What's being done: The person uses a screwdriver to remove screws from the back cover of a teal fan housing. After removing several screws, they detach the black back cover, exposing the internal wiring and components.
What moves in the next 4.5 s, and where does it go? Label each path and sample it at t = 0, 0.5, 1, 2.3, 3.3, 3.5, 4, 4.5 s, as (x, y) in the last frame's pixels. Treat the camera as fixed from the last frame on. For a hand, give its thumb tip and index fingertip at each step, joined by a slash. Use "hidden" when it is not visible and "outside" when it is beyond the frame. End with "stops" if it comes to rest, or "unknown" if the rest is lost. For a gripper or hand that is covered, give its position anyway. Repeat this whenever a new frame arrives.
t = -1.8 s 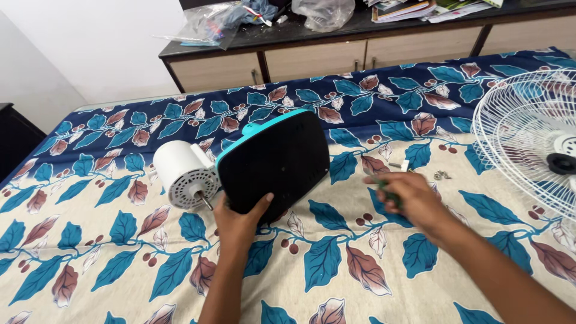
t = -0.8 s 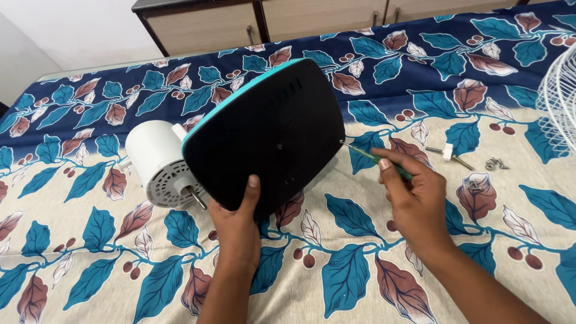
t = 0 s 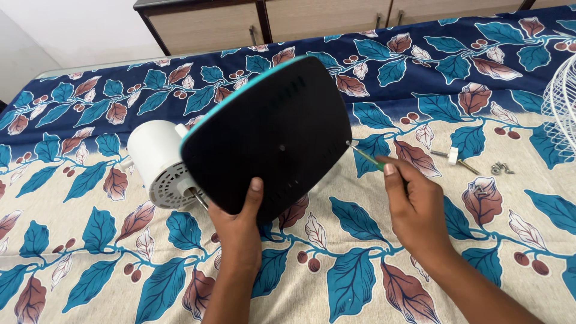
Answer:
black back cover: (269, 142) (267, 142) (278, 147) (276, 146) (283, 149) (280, 147) stops
teal fan housing: (239, 94) (239, 93) (253, 98) (249, 97) (256, 103) (252, 100) stops
small silver screw: (347, 143) (348, 146) (347, 152) (347, 150) (347, 156) stops
left hand: (259, 179)/(255, 175) (256, 180)/(248, 178) (270, 182)/(255, 179) (265, 181)/(253, 180) (273, 184)/(257, 178) stops

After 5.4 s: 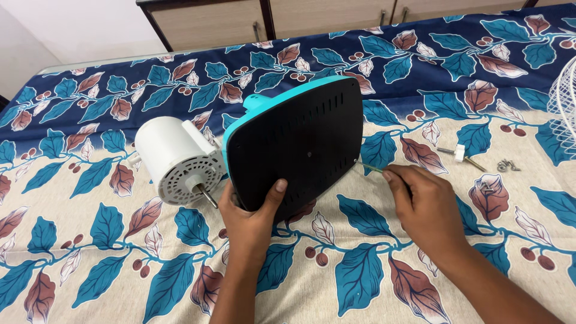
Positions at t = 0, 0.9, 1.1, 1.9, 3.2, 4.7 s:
green-handled screwdriver: (387, 173) (391, 171) (391, 173) (394, 170) (383, 188) (396, 190)
black back cover: (296, 150) (290, 148) (295, 150) (281, 142) (268, 139) (291, 133)
teal fan housing: (265, 104) (262, 100) (267, 103) (251, 91) (229, 88) hidden
small silver screw: (356, 161) (358, 157) (359, 160) (360, 147) (353, 151) (363, 164)
left hand: (284, 182)/(268, 175) (280, 180)/(267, 178) (283, 183)/(269, 176) (268, 177)/(264, 171) (323, 172)/(300, 155) (342, 166)/(326, 149)
right hand: (388, 176)/(386, 168) (391, 177)/(387, 168) (393, 179)/(387, 167) (390, 172)/(384, 172) (391, 200)/(382, 189) (394, 193)/(387, 186)

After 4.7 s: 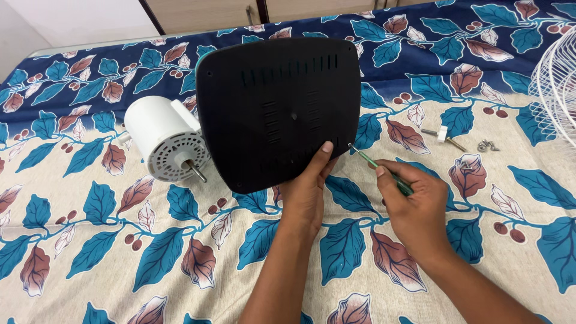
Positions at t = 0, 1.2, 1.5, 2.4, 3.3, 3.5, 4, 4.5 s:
black back cover: (280, 114) (303, 97) (305, 97) (317, 95) stops
teal fan housing: hidden (236, 86) (239, 88) (256, 91) stops
small silver screw: (350, 145) (349, 156) (349, 159) stops
left hand: (330, 146)/(315, 131) (334, 147)/(320, 145) (335, 148)/(320, 144) (341, 150)/(324, 141) stops
right hand: (379, 172)/(373, 166) (379, 174)/(375, 170) (383, 178)/(375, 166) (383, 183)/(373, 168) (379, 181)/(372, 169) (374, 183)/(373, 170) stops

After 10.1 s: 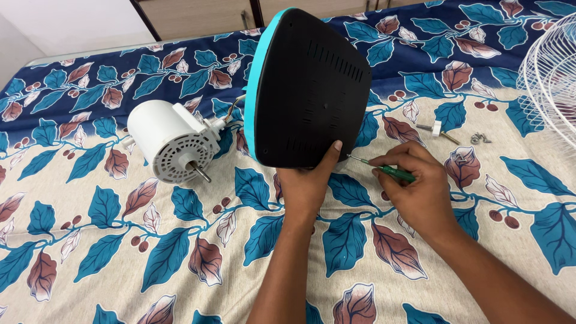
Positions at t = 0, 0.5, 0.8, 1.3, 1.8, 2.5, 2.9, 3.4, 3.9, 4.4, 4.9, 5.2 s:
green-handled screwdriver: (382, 168) (379, 170) (382, 172) (369, 163) (362, 159) (489, 144) (490, 154) (491, 157) (496, 160) (458, 147) (356, 99) (313, 83)
black back cover: (312, 94) (312, 94) (313, 95) (310, 97) (307, 100) (309, 100) (311, 101) (316, 108) (315, 124) (284, 158) stops
teal fan housing: (252, 88) (252, 89) (252, 89) (251, 89) (250, 91) (250, 92) (252, 93) (261, 99) (250, 115) (262, 106) (256, 111) (252, 112)
small silver screw: (348, 156) (348, 155) (349, 157) (348, 155) (346, 157) (456, 142) (464, 152) (465, 155) hidden hidden hidden hidden
left hand: (340, 145)/(321, 138) (340, 146)/(321, 138) (341, 145)/(323, 136) (337, 145)/(320, 134) (335, 145)/(319, 134) (339, 145)/(313, 134) (341, 146)/(318, 138) (340, 147)/(311, 135) (206, 120)/(194, 104) (202, 166)/(222, 148) (213, 179)/(236, 158) (271, 191)/(240, 155)
right hand: (378, 176)/(372, 163) (375, 172)/(372, 165) (380, 174)/(378, 164) (354, 168)/(361, 152) (348, 161)/(354, 155) (458, 149)/(459, 139) (472, 155)/(478, 148) (477, 162)/(475, 152) (479, 158)/(480, 146) (445, 159)/(442, 132) (348, 93)/(346, 97) (308, 76)/(305, 83)

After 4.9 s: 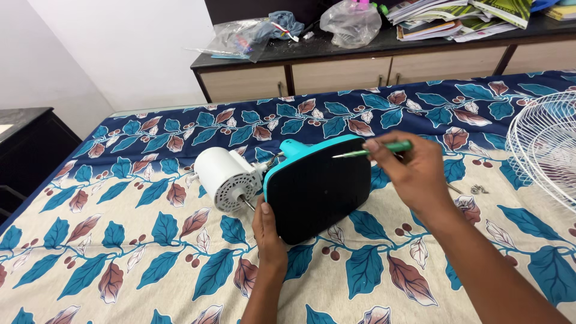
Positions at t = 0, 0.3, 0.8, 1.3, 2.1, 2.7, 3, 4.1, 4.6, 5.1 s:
green-handled screwdriver: (373, 150) (345, 139) (361, 172) (315, 143) (288, 135) (327, 167) (295, 178) (283, 171) (403, 167) (416, 198)
black back cover: (319, 190) (320, 190) (332, 177) (330, 198) (337, 202) (321, 205) (330, 216) (394, 263) (394, 263) (406, 264)
teal fan housing: (297, 156) (294, 157) (293, 164) (297, 175) (300, 179) (290, 169) (298, 193) (328, 193) stops
left hand: (264, 204)/(278, 191) (306, 217)/(282, 188) (311, 209)/(288, 180) (324, 220)/(301, 184) (315, 212)/(297, 177) (281, 204)/(279, 174) (298, 208)/(292, 182) (308, 211)/(295, 186) (311, 208)/(293, 187) (322, 213)/(293, 185)
right hand: (368, 146)/(367, 149) (343, 135)/(339, 139) (353, 181)/(349, 172) (303, 156)/(308, 153) (279, 140)/(298, 151) (317, 170)/(314, 173) (287, 194)/(293, 187) (272, 176)/(283, 181) (388, 178)/(399, 178) (411, 233)/(423, 198)

